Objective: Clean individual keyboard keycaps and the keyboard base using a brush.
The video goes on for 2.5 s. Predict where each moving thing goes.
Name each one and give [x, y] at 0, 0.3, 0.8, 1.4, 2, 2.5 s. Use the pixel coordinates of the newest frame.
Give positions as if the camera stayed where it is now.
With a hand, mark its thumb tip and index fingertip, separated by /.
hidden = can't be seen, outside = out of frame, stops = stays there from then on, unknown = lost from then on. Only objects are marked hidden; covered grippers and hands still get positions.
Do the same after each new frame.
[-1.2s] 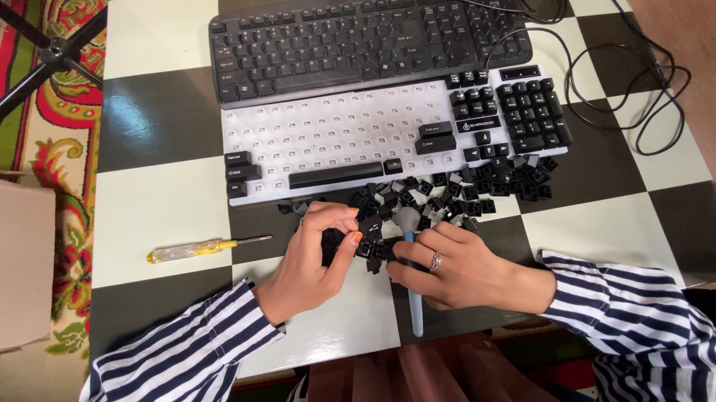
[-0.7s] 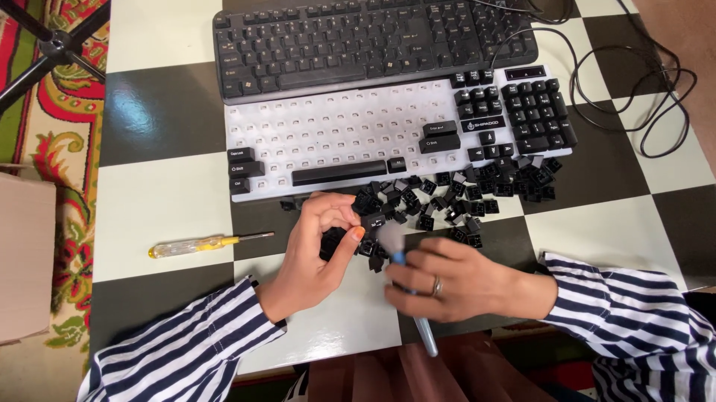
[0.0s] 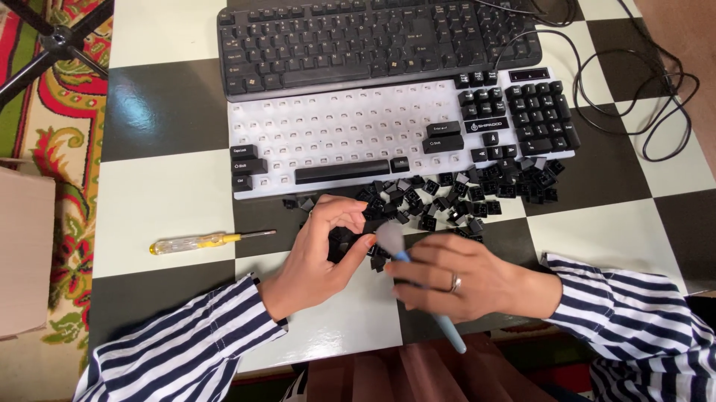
blue-handled brush: [421, 287] [426, 286] [409, 282] [431, 280] [443, 281] [468, 240]
left hand: [371, 240]/[360, 204] [372, 245]/[363, 211] [371, 246]/[368, 220] [370, 245]/[371, 237] [374, 257]/[388, 254] [376, 259]/[408, 289]
right hand: [407, 294]/[400, 281] [407, 288]/[406, 276] [405, 288]/[397, 284] [409, 286]/[408, 271] [419, 294]/[416, 276] [461, 242]/[445, 240]

